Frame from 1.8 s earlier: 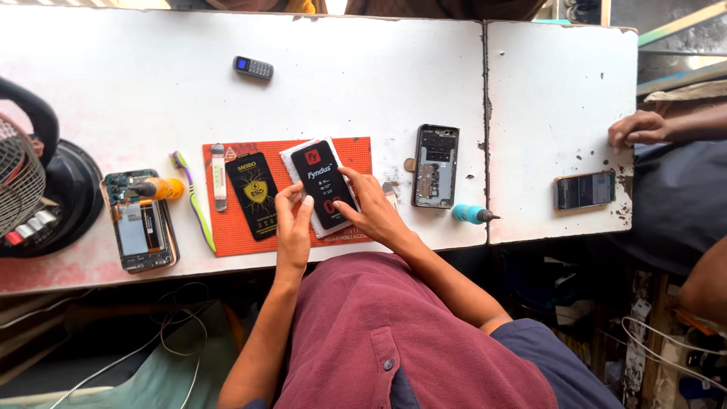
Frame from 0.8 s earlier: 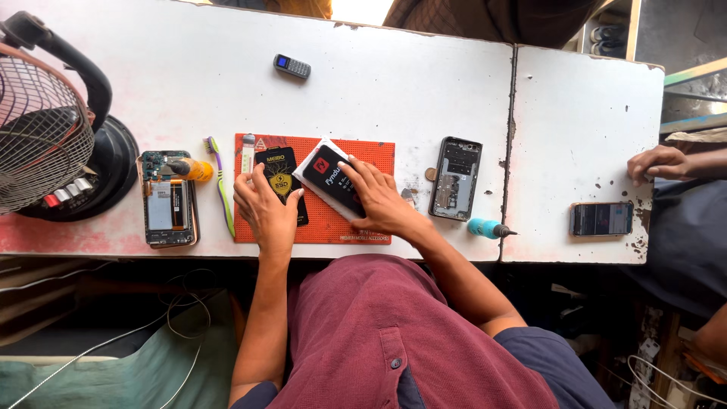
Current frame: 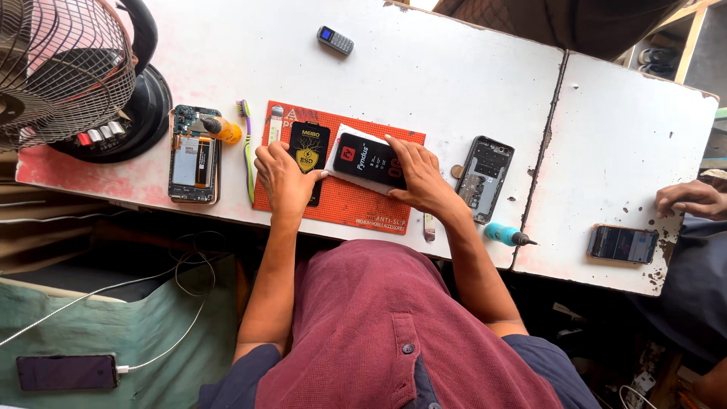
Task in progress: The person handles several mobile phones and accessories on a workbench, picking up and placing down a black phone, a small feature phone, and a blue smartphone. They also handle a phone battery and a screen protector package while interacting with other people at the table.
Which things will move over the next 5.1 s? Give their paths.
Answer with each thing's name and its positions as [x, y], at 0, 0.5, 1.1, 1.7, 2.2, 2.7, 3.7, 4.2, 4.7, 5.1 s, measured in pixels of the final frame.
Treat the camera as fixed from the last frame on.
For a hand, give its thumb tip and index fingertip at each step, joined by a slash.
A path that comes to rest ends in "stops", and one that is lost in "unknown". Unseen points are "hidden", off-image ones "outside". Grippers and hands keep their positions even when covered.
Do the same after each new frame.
black and yellow MOBO screen protector: [306, 162] [296, 145] [381, 165] [383, 159] [375, 134] [368, 177] [337, 165] [307, 137] [311, 141] [312, 126]
tiny gray feature phone with blue screen: [335, 41] [335, 41] [335, 41] [335, 41] [335, 41] [335, 41] [335, 41] [336, 39] [393, 32] [421, 40]
left hand: [325, 173]/[285, 149] [307, 148]/[286, 132] [340, 148]/[346, 146] [351, 157]/[365, 147] [317, 139]/[341, 128] [332, 160]/[350, 159] [288, 167]/[300, 158] [277, 141]/[280, 134] [280, 146]/[276, 131] [283, 129]/[286, 123]
right hand: [389, 200]/[389, 137] [357, 197]/[373, 135] [388, 197]/[401, 135] [388, 185]/[383, 133] [360, 212]/[337, 204] [375, 207]/[365, 152] [335, 200]/[336, 142] [337, 51]/[344, 19] [382, 40]/[391, 23] [419, 55]/[419, 30]

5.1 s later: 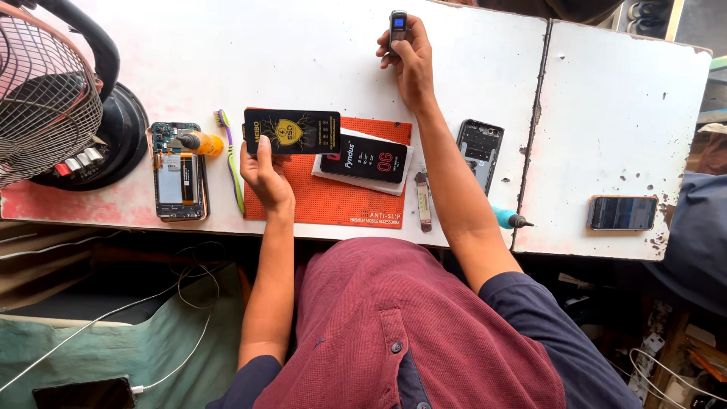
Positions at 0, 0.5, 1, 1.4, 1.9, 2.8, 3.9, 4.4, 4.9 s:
black and yellow MOBO screen protector: [292, 132] [298, 129] [308, 132] stops
tiny gray feature phone with blue screen: [398, 30] [399, 35] [400, 44] [401, 35] [397, 36] [399, 43] stops
left hand: [262, 138]/[264, 131] [268, 134]/[271, 125] [281, 139]/[268, 117] stops
right hand: [397, 46]/[394, 20] [400, 45]/[394, 25] [402, 41]/[394, 33] [396, 50]/[392, 22] [397, 47]/[391, 22] [400, 47]/[390, 30] [401, 47]/[387, 38] stops

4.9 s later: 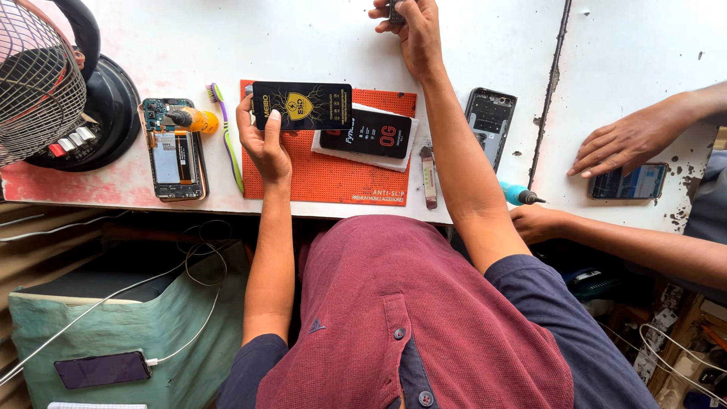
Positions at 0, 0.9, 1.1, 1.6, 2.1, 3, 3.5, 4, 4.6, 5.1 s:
tiny gray feature phone with blue screen: [396, 8] [395, 7] [395, 7] [395, 2] outside [399, 0] outside outside outside hidden
right hand: [400, 7]/outside [399, 7]/outside [399, 6]/outside [397, 6]/outside [397, 5]/outside [397, 6]/outside [400, 4]/outside [396, 7]/outside outside unknown

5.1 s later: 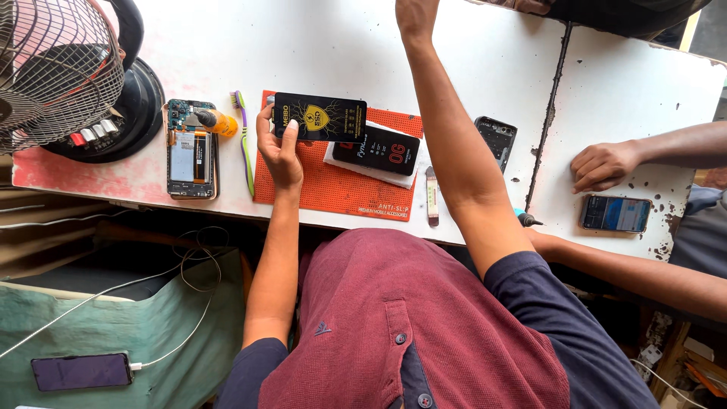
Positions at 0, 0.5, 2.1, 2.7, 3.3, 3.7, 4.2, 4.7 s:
black and yellow MOBO screen protector: [320, 118] [321, 117] [369, 166] [362, 165] [333, 196] [302, 212] [309, 208] [313, 205]
blue smartphone with charging cable: [81, 371] [81, 371] [78, 400] [97, 384] [80, 400] outside outside outside
left hand: [293, 124]/[281, 104] [295, 122]/[283, 102] [57, 407]/[44, 393] [92, 362]/[71, 397] [93, 359]/[75, 384] [106, 374]/[83, 399] [122, 355]/[76, 401] [110, 348]/[57, 392]

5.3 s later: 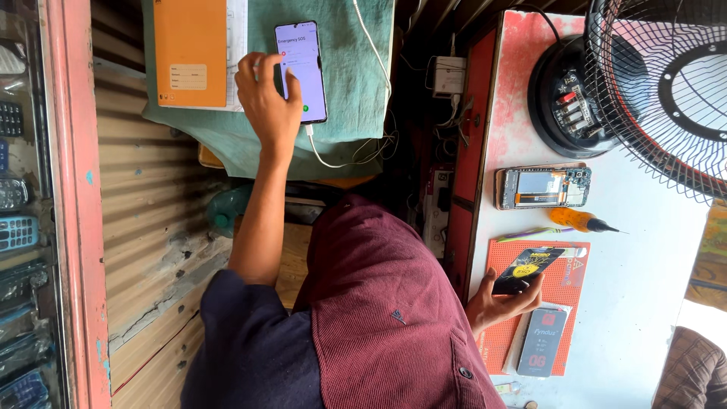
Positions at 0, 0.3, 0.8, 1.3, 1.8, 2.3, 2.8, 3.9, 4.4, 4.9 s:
left hand: [290, 76]/[281, 60] [277, 71]/[291, 32] [284, 80]/[298, 65] [286, 76]/[310, 43] [288, 70]/[307, 34] [292, 83]/[300, 60] [314, 102]/[294, 65] [313, 75]/[302, 53] [286, 102]/[290, 109] [299, 104]/[303, 111]

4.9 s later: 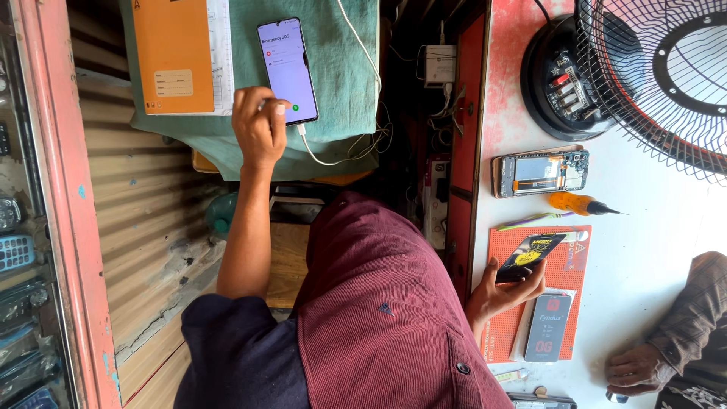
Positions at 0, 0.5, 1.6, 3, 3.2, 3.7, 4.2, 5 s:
black and yellow MOBO screen protector: [529, 258] [527, 258] [523, 239] [584, 262] [580, 264] [574, 267] [570, 268] [577, 254]
left hand: [282, 100]/[288, 107] [280, 102]/[287, 105] [469, 197]/[467, 196] [601, 224]/[596, 228] [597, 228]/[592, 231] [591, 239]/[589, 237] [591, 215]/[587, 223] [601, 226]/[600, 229]
right hand: [494, 256]/[545, 261] [493, 256]/[543, 260] [488, 242]/[551, 246] [554, 267]/[616, 281] [550, 270]/[611, 286] [545, 267]/[602, 284] [543, 269]/[602, 287] [622, 392]/outside

